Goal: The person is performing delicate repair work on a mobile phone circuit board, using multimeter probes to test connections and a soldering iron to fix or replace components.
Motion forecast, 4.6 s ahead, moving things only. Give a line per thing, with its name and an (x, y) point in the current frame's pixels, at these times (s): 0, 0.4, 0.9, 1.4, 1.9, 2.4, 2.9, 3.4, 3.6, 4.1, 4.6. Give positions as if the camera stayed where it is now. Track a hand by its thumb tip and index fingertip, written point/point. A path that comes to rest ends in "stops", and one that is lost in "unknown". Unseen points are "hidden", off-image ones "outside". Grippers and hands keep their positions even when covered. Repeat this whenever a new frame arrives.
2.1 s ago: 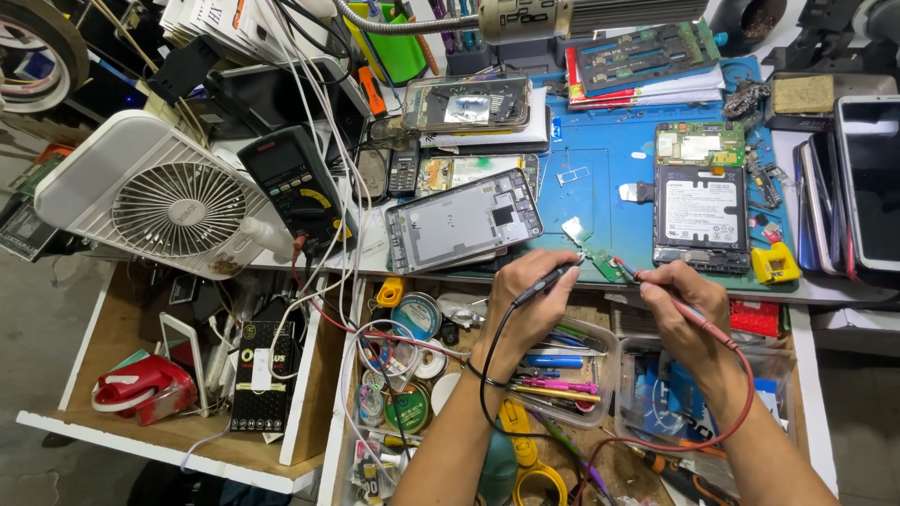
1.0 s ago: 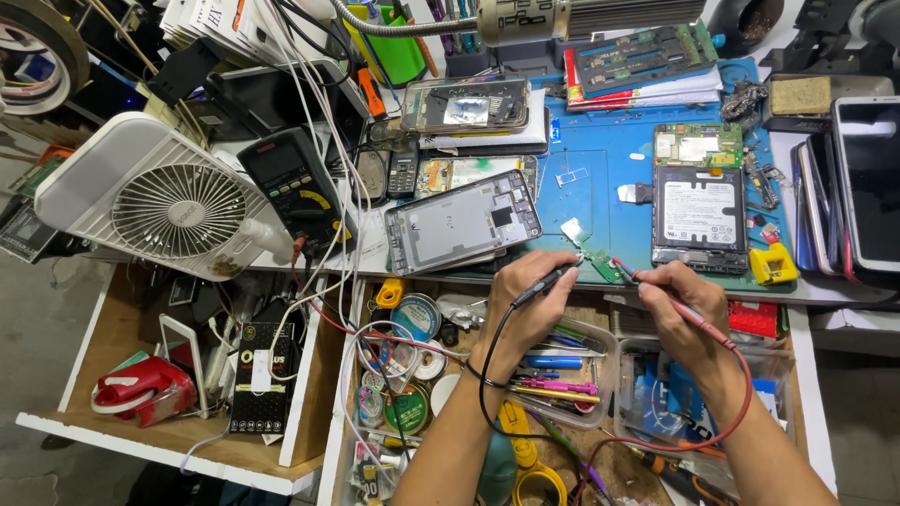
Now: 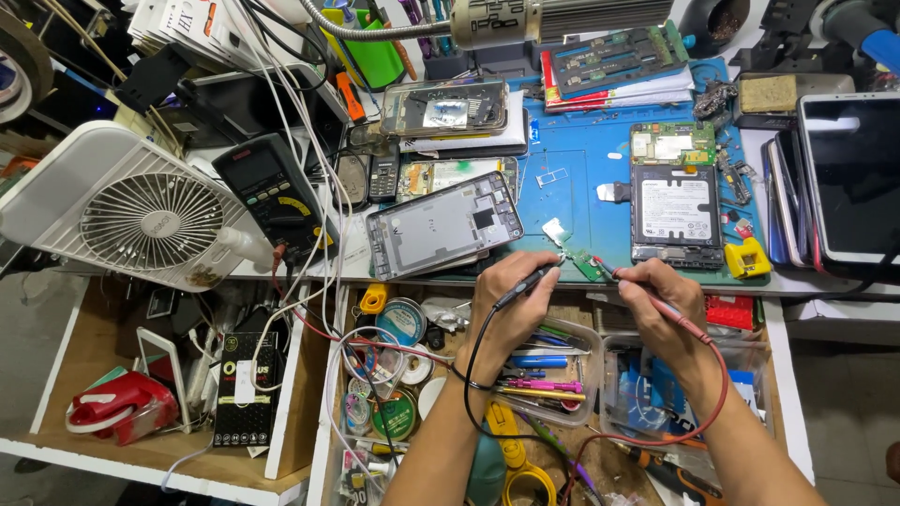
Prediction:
black multimeter probe: (525, 284) (524, 284) (522, 306) (501, 404) (521, 372) hidden hidden hidden hidden hidden hidden
red multimeter probe: (665, 309) (666, 309) (663, 297) (668, 389) (669, 396) (702, 422) (702, 425) (693, 416) (694, 416) (679, 403) (679, 403)
small green circuit board: (577, 256) (577, 256) (577, 256) (577, 256) (572, 249) (579, 231) (599, 363) (599, 363) (601, 365) (593, 365) (601, 369)
white charging cable: (384, 344) (384, 344) (384, 344) (384, 344) (413, 363) (401, 369) (402, 347) (403, 339) (406, 341) (399, 342) (396, 342)
left hand: (555, 269)/(561, 262) (555, 270)/(560, 261) (553, 284)/(559, 269) (475, 383)/(540, 349) (559, 260)/(539, 255) (551, 263)/(557, 240) (592, 378)/(584, 362) (588, 377)/(583, 369) (589, 379)/(585, 371) (573, 378)/(575, 364) (579, 379)/(586, 363)
right hand: (622, 280)/(617, 276) (624, 280)/(620, 274) (634, 272)/(631, 257) (685, 380)/(660, 342) (662, 350)/(680, 284) (615, 347)/(603, 323) (601, 360)/(625, 391) (595, 362)/(618, 393) (597, 365)/(619, 398) (589, 365)/(609, 400) (600, 371)/(613, 408)

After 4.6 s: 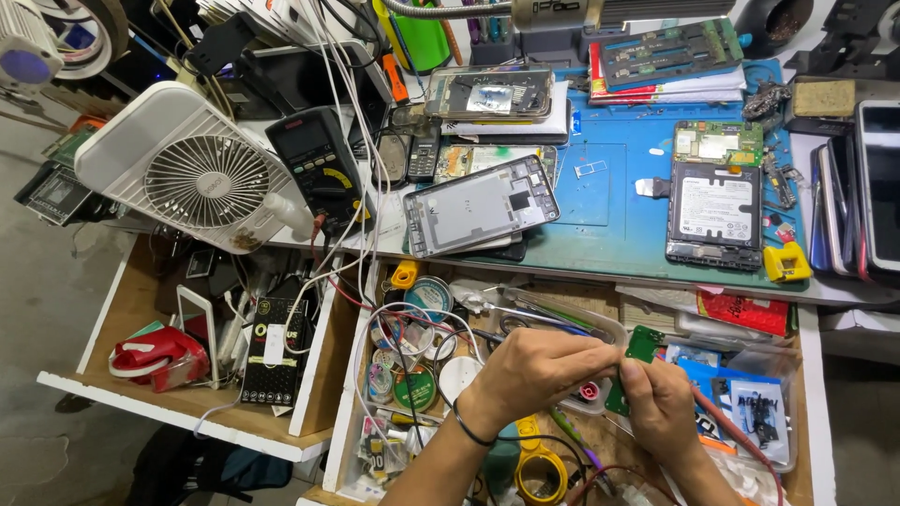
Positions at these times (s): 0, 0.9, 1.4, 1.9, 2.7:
red multimeter probe: (707, 403) (702, 395) (699, 391) (701, 387) (738, 428)
small green circuit board: (633, 361) (725, 334) (620, 363) (489, 219) (470, 199)
white charging cable: (439, 312) (373, 326) (423, 373) stops
left hand: (611, 367)/(620, 351) (223, 287)/(215, 268) (531, 364)/(533, 358) (484, 255)/(481, 282) (577, 312)/(591, 292)
right hand: (628, 365)/(638, 403) (734, 328)/(682, 349) (619, 361)/(623, 403) (625, 362)/(591, 389) (642, 332)/(636, 373)

